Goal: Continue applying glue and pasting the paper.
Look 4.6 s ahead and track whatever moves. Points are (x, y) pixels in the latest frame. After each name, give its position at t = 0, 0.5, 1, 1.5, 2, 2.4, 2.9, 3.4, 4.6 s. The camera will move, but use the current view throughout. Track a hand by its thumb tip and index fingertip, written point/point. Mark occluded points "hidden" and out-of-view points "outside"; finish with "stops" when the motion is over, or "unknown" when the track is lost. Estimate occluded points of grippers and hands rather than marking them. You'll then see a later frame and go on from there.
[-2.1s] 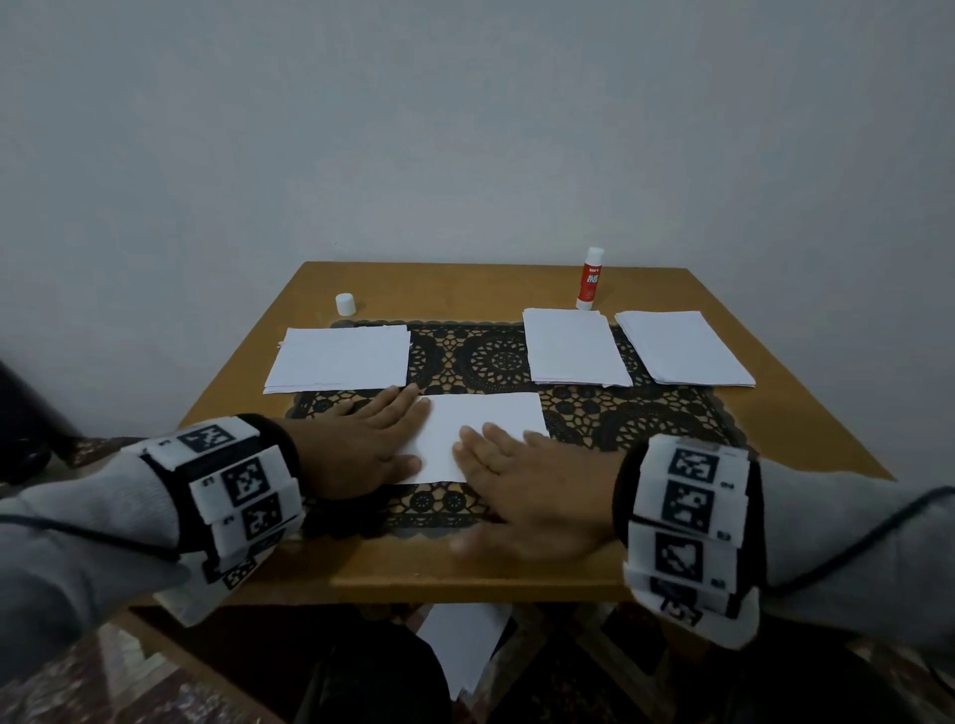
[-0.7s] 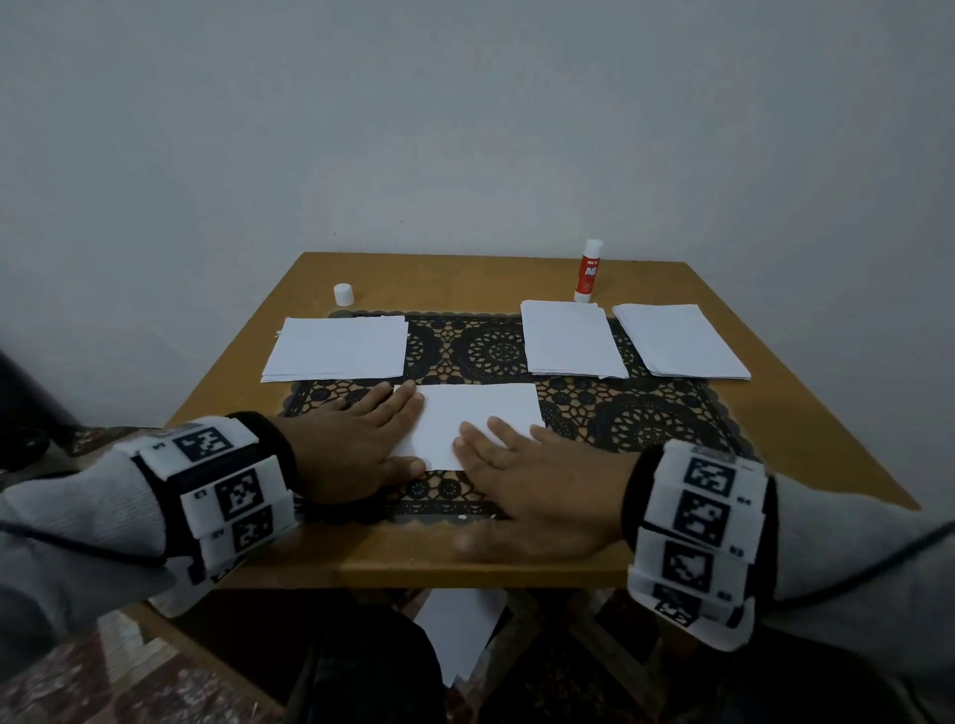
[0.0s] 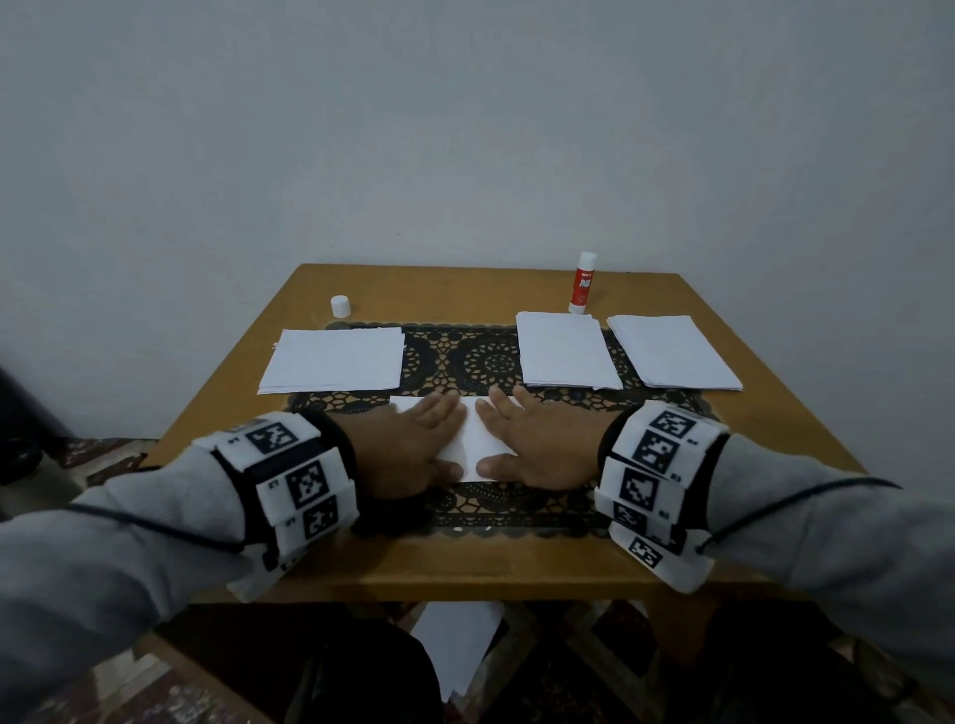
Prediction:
white glued paper sheet: (467, 437) (453, 438) (442, 437) (462, 439) (447, 426) (369, 335) (335, 354) (341, 357) (348, 351)
white paper sheet with small black mark: (566, 349) (566, 349) (566, 349) (566, 349) (566, 349) (566, 349) (566, 349) (566, 349) (589, 348)
left hand: (463, 470)/(466, 405) (426, 472)/(422, 405) (428, 472)/(425, 402) (423, 444)/(426, 387) (394, 387)/(391, 386) (294, 323)/(295, 318) (279, 362)/(272, 339) (296, 376)/(290, 365) (583, 374)/(578, 361)
right hand: (480, 465)/(481, 400) (478, 465)/(480, 399) (463, 463)/(448, 406) (524, 454)/(520, 423) (513, 422)/(521, 377) (428, 351)/(434, 354) (393, 359)/(405, 367) (460, 337)/(479, 357) (649, 340)/(660, 355)

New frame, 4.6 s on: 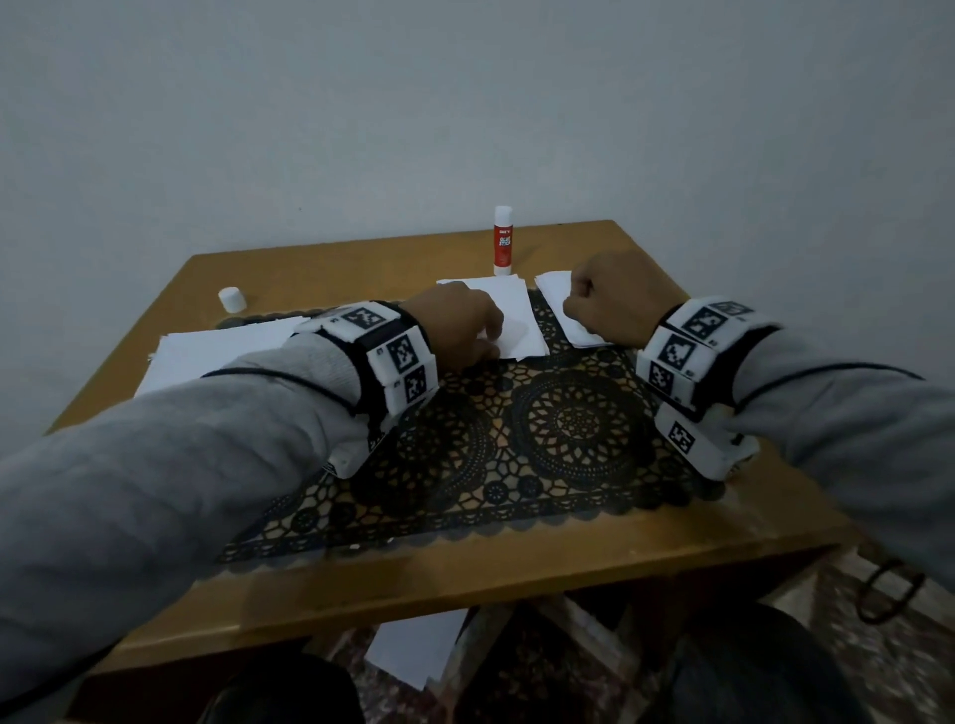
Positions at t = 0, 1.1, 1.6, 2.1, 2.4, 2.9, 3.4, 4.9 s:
white paper sheet with small black mark: (504, 315) (511, 312) (510, 310) (512, 315) (515, 315) (489, 315) (412, 400) (342, 423)
left hand: (503, 344)/(500, 330) (505, 328)/(482, 333) (494, 324)/(499, 329) (512, 351)/(504, 326) (507, 334)/(501, 329) (472, 288)/(466, 290) (339, 424)/(353, 431) (287, 435)/(355, 424)
right hand: (571, 297)/(584, 313) (555, 316)/(544, 324) (556, 319)/(548, 327) (549, 333)/(544, 345) (551, 327)/(546, 337) (549, 340)/(525, 342) (563, 328)/(541, 342) (490, 255)/(504, 243)

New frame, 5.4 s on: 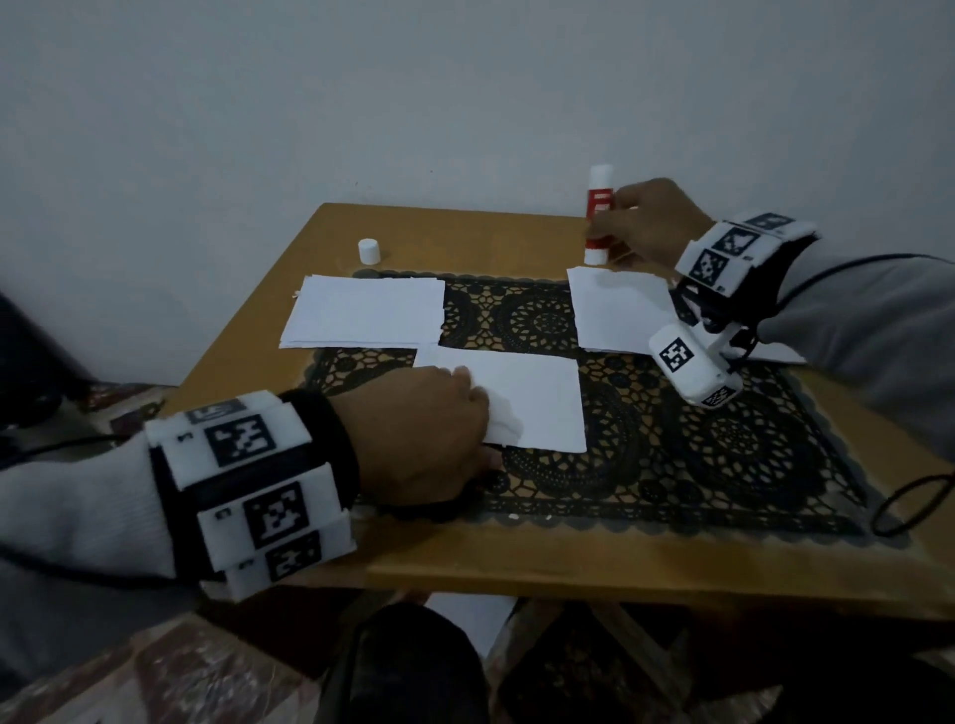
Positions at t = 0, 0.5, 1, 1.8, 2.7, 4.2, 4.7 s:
red and white glue stick: (598, 215) (451, 330) (430, 327) (516, 330) (574, 328) (678, 337) (681, 341)
left hand: (504, 452)/(480, 401) (503, 441)/(484, 397) (498, 438)/(488, 402) (494, 436)/(481, 410) (498, 429)/(523, 391) (512, 425)/(536, 354) (484, 435)/(504, 345)
right hand: (583, 230)/(592, 233) (442, 311)/(454, 315) (408, 316)/(427, 303) (492, 328)/(511, 315) (550, 318)/(569, 316) (645, 316)/(670, 324) (649, 321)/(671, 328)

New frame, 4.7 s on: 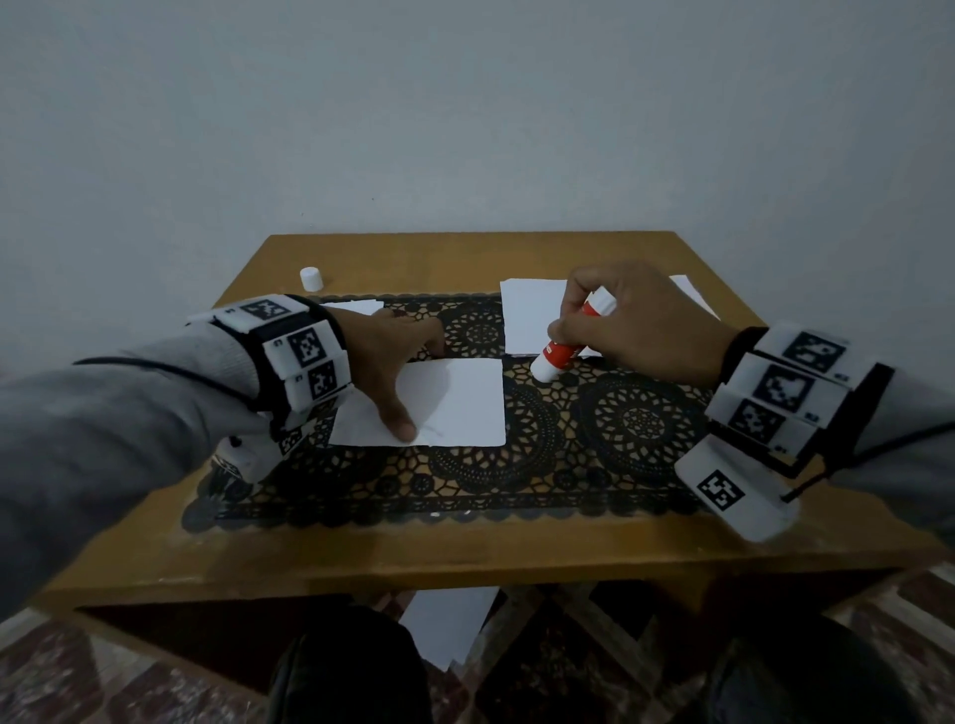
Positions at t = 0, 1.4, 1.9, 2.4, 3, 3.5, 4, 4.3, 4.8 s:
white paper sheet with small black mark: (425, 400) (426, 431) (428, 434) (420, 434) (435, 421) (434, 420) (438, 424) stops
red and white glue stick: (569, 340) (469, 348) (460, 377) (458, 430) (510, 358) (507, 354) (491, 360) (484, 371) (476, 419)
left hand: (414, 442)/(436, 357) (425, 428)/(443, 369) (427, 439)/(447, 375) (427, 394)/(444, 347) (396, 423)/(437, 413) (414, 434)/(420, 387) (425, 428)/(472, 392) (431, 423)/(472, 394) (440, 413)/(473, 405)
right hand: (547, 325)/(567, 330) (452, 340)/(466, 335) (442, 373)/(466, 368) (435, 431)/(456, 420) (489, 359)/(513, 356) (486, 347)/(507, 347) (472, 356)/(491, 351) (463, 368)/(485, 362) (454, 425)/(470, 414)

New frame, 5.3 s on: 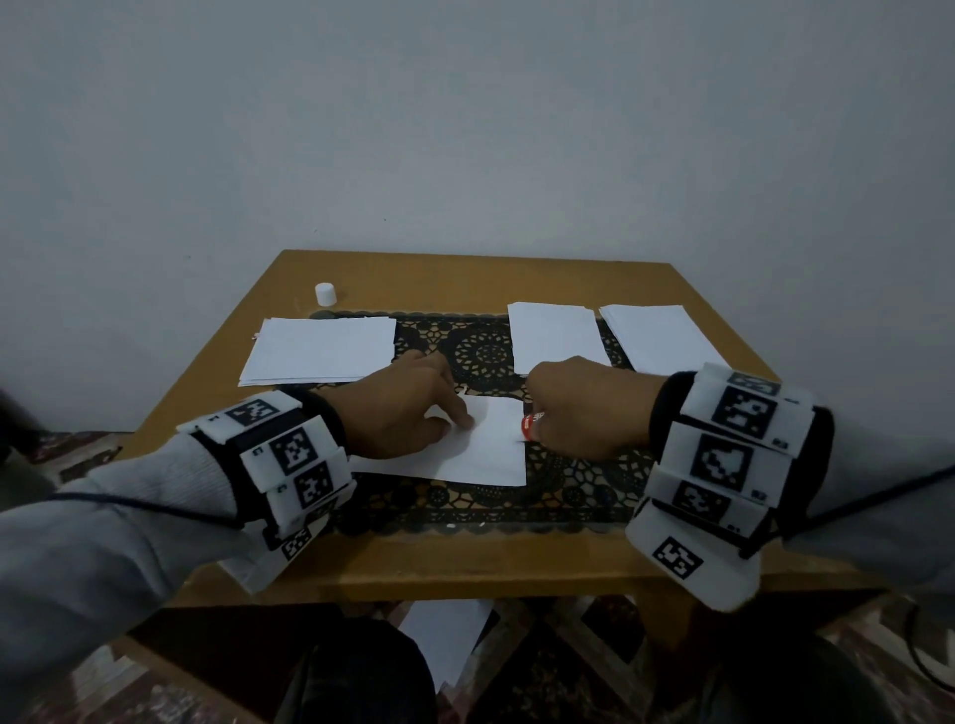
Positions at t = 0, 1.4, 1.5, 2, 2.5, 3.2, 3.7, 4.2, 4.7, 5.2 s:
white paper sheet: (662, 339) (662, 339) (662, 339) (662, 339) (662, 339) (638, 336) (635, 335) (636, 337) (652, 342) (582, 303)
red and white glue stick: (528, 427) (558, 271) (560, 270) (575, 272) stops
left hand: (455, 425)/(483, 418) (462, 415)/(495, 407) (462, 416)/(495, 406) (455, 411)/(486, 408) (452, 408)/(479, 410) (451, 408)/(478, 410) (452, 410)/(477, 411) (451, 410)/(476, 411) (448, 405)/(473, 406) (453, 372)/(463, 366)
right hand: (530, 417)/(565, 424) (562, 287)/(578, 280) (559, 293)/(578, 281) (622, 354)/(633, 336) (653, 380)/(647, 362) (661, 360)/(666, 370) (642, 352)/(676, 368) (646, 362)/(657, 360) (668, 322)/(682, 325) (569, 257)/(573, 260)

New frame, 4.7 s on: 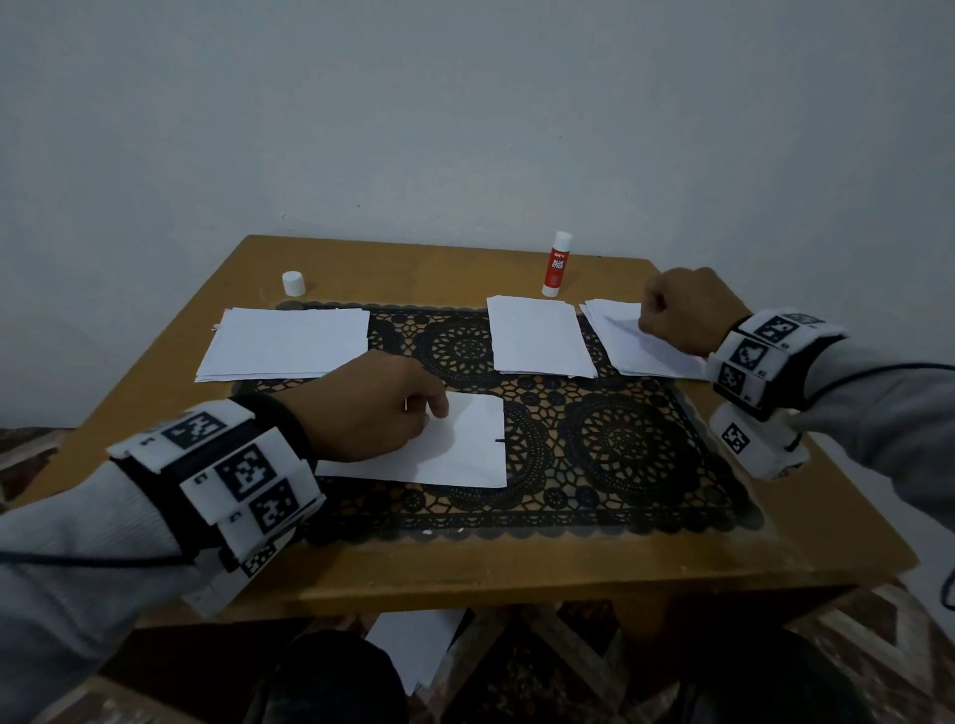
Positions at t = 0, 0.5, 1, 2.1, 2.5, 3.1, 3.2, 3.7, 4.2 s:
white paper sheet: (639, 340) (578, 300) (407, 323) (422, 429) (422, 437) (419, 443) stops
left hand: (425, 404)/(451, 405) (430, 368)/(441, 362) (332, 320)/(349, 315) (343, 398)/(311, 423) (345, 404)/(321, 425) (343, 410)/(320, 428) (345, 409)/(320, 427) (357, 408)/(338, 395) (356, 463)/(381, 403)
right hand: (650, 318)/(664, 322) (555, 249)/(559, 253) (453, 264)/(457, 279) (478, 407)/(504, 421) (485, 413)/(504, 421) (483, 424)/(508, 427) (483, 424)/(508, 427) (485, 427)/(522, 424) (457, 504)/(481, 409)

